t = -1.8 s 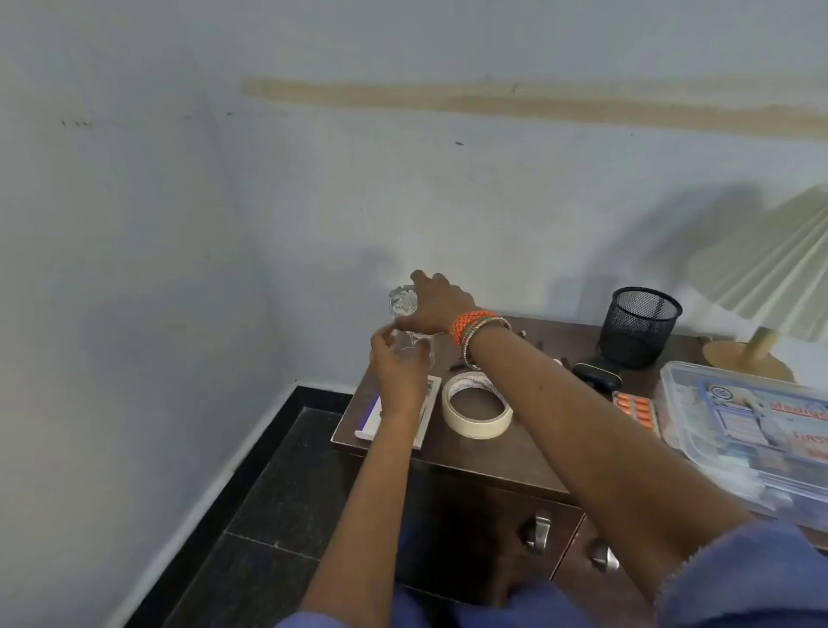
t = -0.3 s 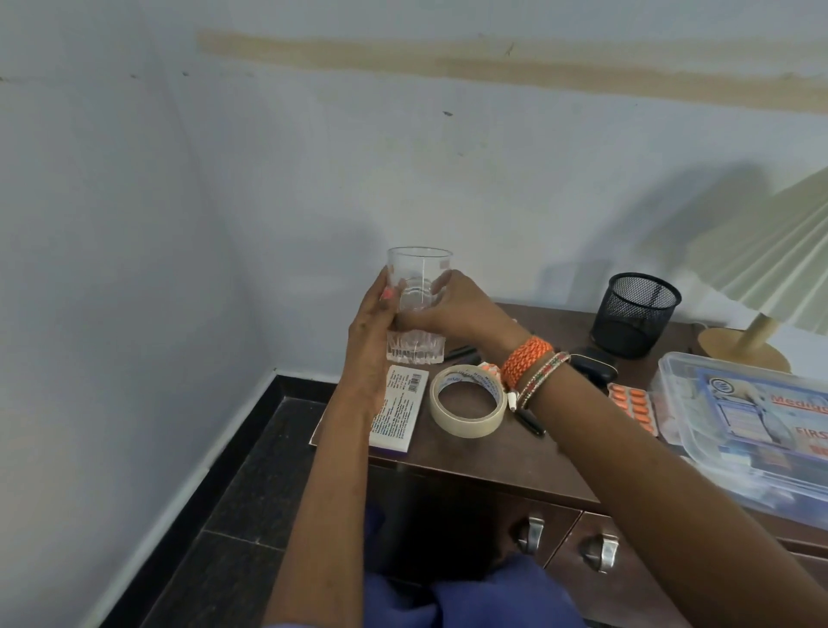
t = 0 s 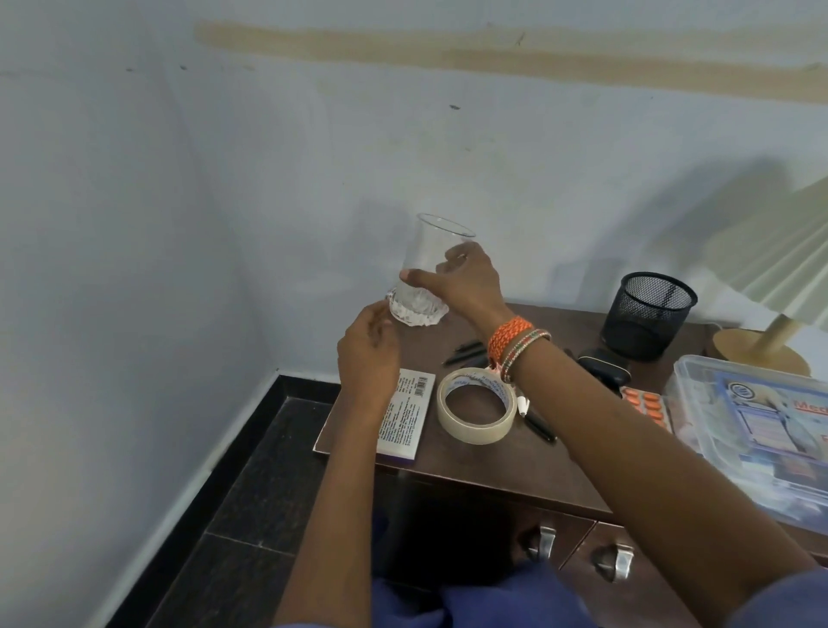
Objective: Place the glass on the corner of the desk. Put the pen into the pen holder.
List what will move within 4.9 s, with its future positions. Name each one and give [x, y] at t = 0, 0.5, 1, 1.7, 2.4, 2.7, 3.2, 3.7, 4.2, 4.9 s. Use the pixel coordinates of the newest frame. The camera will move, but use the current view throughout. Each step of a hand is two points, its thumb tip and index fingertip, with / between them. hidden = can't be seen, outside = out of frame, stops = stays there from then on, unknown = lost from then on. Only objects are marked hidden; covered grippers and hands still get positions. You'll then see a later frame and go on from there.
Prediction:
clear drinking glass: [431, 269] [423, 254] [420, 268] stops
black mesh pen holder: [647, 315] [647, 315] [647, 315] [647, 315] [669, 299] [652, 310] [566, 253] [489, 276] [498, 293] [519, 309]
left hand: [384, 315]/[390, 299] [394, 329]/[398, 299] [397, 331]/[401, 308] [393, 332]/[394, 312] [550, 333]/[562, 306] [546, 331]/[555, 304] [482, 321]/[489, 299] [448, 319]/[456, 308] [447, 321]/[458, 314] [477, 315]/[498, 308]
right hand: [402, 271]/[444, 256] [400, 274]/[436, 241] [400, 286]/[435, 253] [405, 289]/[437, 256] [616, 309]/[626, 294] [636, 316]/[631, 304] [585, 265]/[590, 253] [512, 286]/[510, 286] [522, 284]/[509, 288] [572, 297]/[551, 264]

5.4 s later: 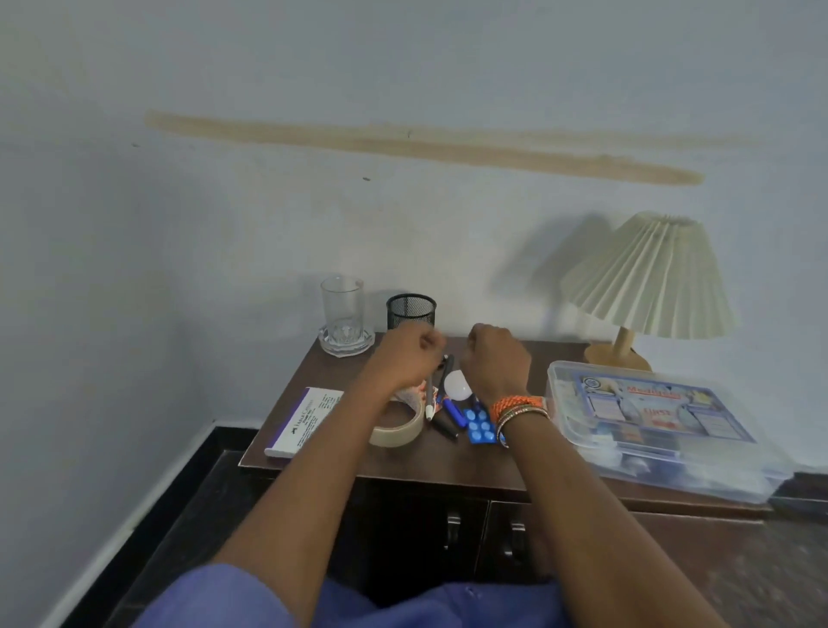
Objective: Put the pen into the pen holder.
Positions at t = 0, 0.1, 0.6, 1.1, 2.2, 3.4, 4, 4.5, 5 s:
dark pen with blue tip: hidden hidden hidden hidden [445, 311] [404, 364] [400, 373] [398, 376] [392, 341]
black pen cap: [445, 429] [445, 429] [445, 429] [445, 429] [445, 429] [445, 429] [445, 429] [442, 378] [439, 327]
left hand: [432, 349]/[443, 347] [440, 322]/[449, 325] [392, 346]/[400, 347] [380, 357]/[390, 358] [399, 333]/[388, 291] [391, 379]/[393, 380] [393, 381]/[394, 376] [376, 384]/[385, 385] [376, 351]/[383, 339]
right hand: [475, 343]/[476, 345] [461, 347]/[462, 350] [449, 355]/[461, 358] [433, 360]/[454, 356] [442, 309]/[430, 311] [450, 411]/[463, 380] [436, 417]/[449, 388] [438, 405]/[458, 395] [444, 323]/[443, 325]

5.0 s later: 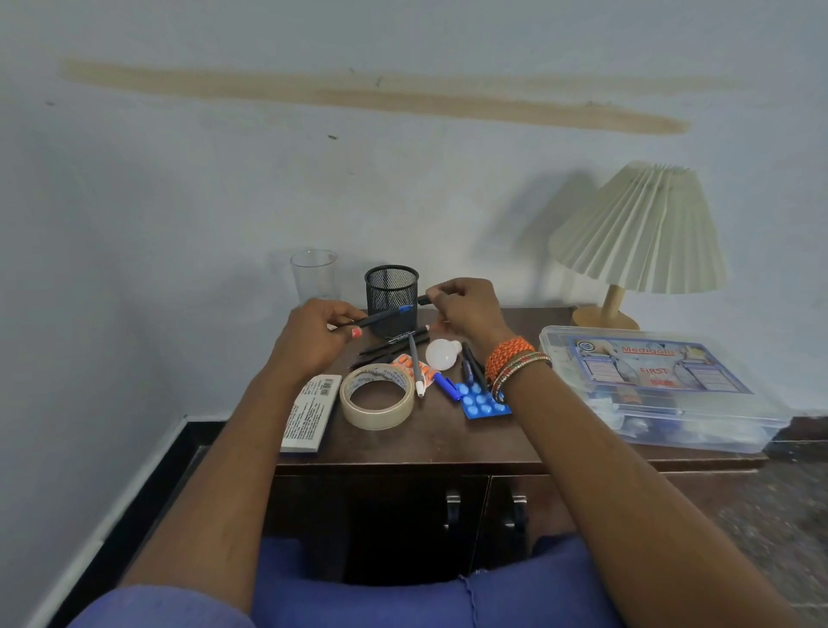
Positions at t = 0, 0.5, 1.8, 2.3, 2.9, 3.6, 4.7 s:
dark pen with blue tip: [375, 317] [388, 307] [375, 343] [349, 341] [330, 345] [314, 346] [361, 308]
black pen cap: [426, 299] [422, 290] [429, 330] [433, 358] [437, 391] stops
dark blue pen cap: hidden hidden hidden hidden [368, 351] [355, 334] [408, 269]
left hand: [358, 329]/[365, 316] [375, 320]/[382, 310] [358, 353]/[363, 356] [345, 352]/[336, 355] [320, 354]/[321, 359] [312, 353]/[315, 346] [350, 318]/[362, 312]
right hand: [431, 294]/[429, 297] [431, 280]/[421, 282] [432, 315]/[428, 321] [429, 369]/[435, 353] [402, 345]/[382, 347] [366, 335]/[361, 331] [423, 275]/[399, 265]

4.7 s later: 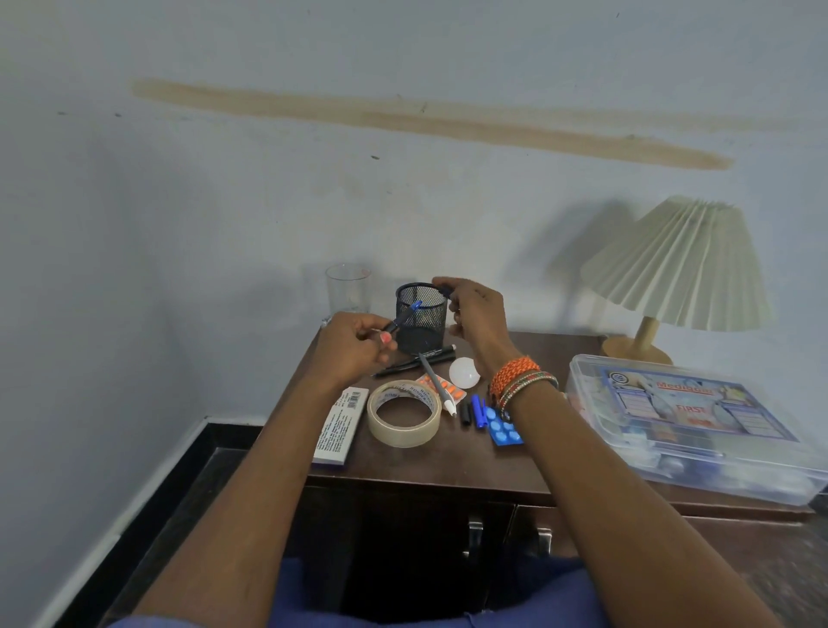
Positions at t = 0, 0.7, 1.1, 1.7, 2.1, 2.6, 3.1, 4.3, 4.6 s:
dark pen with blue tip: [396, 324] [398, 322] [408, 317] [429, 317] [436, 324] [443, 340] [430, 276] [423, 300] [423, 300]
dark blue pen cap: [444, 289] [438, 293] [434, 297] [444, 300] [444, 309] [447, 302] [445, 254] [424, 279] [424, 279]
left hand: [384, 333]/[396, 328] [385, 335]/[398, 330] [389, 337]/[398, 327] [415, 328]/[417, 323] [422, 338]/[425, 330] [436, 347]/[438, 348] [393, 291]/[404, 273] [400, 278]/[407, 271] [397, 330]/[393, 326]
right hand: [458, 295]/[435, 284] [446, 286]/[460, 281] [435, 291]/[450, 288] [462, 281]/[451, 294] [452, 293]/[464, 306] [432, 317]/[443, 287] [449, 268]/[447, 247] [450, 259]/[434, 250] [433, 292]/[418, 294]

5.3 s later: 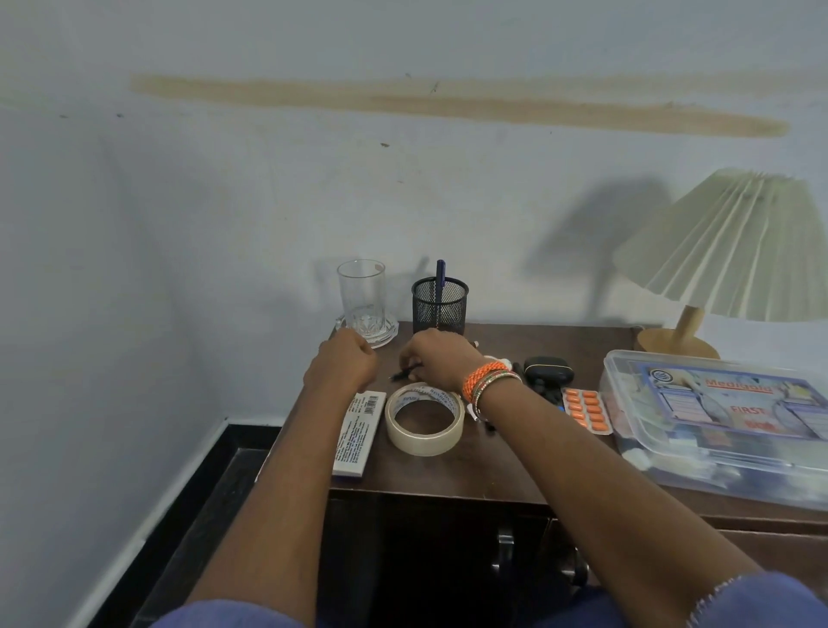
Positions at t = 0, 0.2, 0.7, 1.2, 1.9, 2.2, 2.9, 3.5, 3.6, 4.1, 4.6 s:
black pen cap: [490, 417] [490, 417] [490, 417] [490, 417] [490, 417] [490, 417] [507, 373] [523, 330] [515, 332] [501, 331] [505, 295]
black pen: [404, 374] [401, 378] [386, 348] [386, 321] [474, 349] [465, 358] [456, 345] [464, 352] [467, 351] [468, 346] [486, 314]
left hand: [367, 359]/[377, 359] [364, 360]/[377, 364] [380, 357]/[386, 348] [384, 344]/[386, 331] [442, 368]/[445, 372] [425, 377]/[437, 365] [418, 366]/[436, 352] [418, 367]/[441, 350] [422, 367]/[443, 349] [434, 366]/[449, 350] [458, 331]/[472, 320]
right hand: [412, 370]/[401, 365] [407, 368]/[396, 368] [397, 347]/[386, 344] [400, 318]/[391, 315] [499, 360]/[501, 349] [496, 398]/[500, 377] [483, 363]/[501, 364] [520, 335]/[525, 318] [515, 333]/[520, 319] [506, 329]/[505, 322] [497, 333]/[508, 281]

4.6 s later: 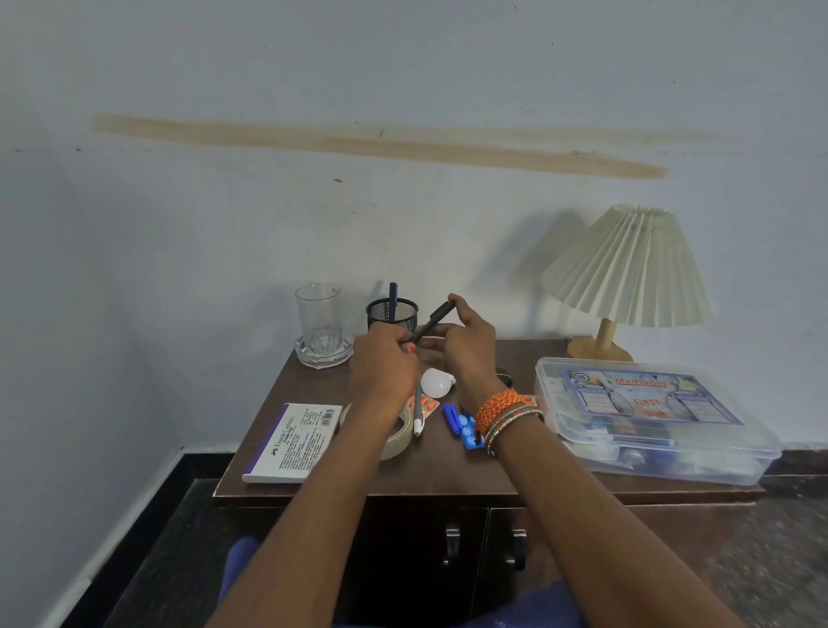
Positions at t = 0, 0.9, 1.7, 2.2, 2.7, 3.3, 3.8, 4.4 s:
black pen cap: [442, 311] [461, 315] [451, 273] [413, 267] [414, 289] [413, 295] stops
black pen: [426, 328] [451, 335] [424, 304] [402, 295] [400, 311] stops
left hand: [404, 344]/[417, 334] [436, 360]/[456, 357] [393, 335]/[392, 317] [366, 322]/[376, 295] [362, 320]/[378, 315] [374, 332]/[392, 318] [422, 389]/[439, 388] [428, 392]/[447, 392]
right hand: [439, 345]/[448, 299] [464, 304]/[457, 298] [433, 286]/[440, 283] [410, 282]/[426, 247] [414, 289]/[420, 275] [460, 255]/[455, 247] [485, 385]/[493, 375] [469, 403]/[491, 380]

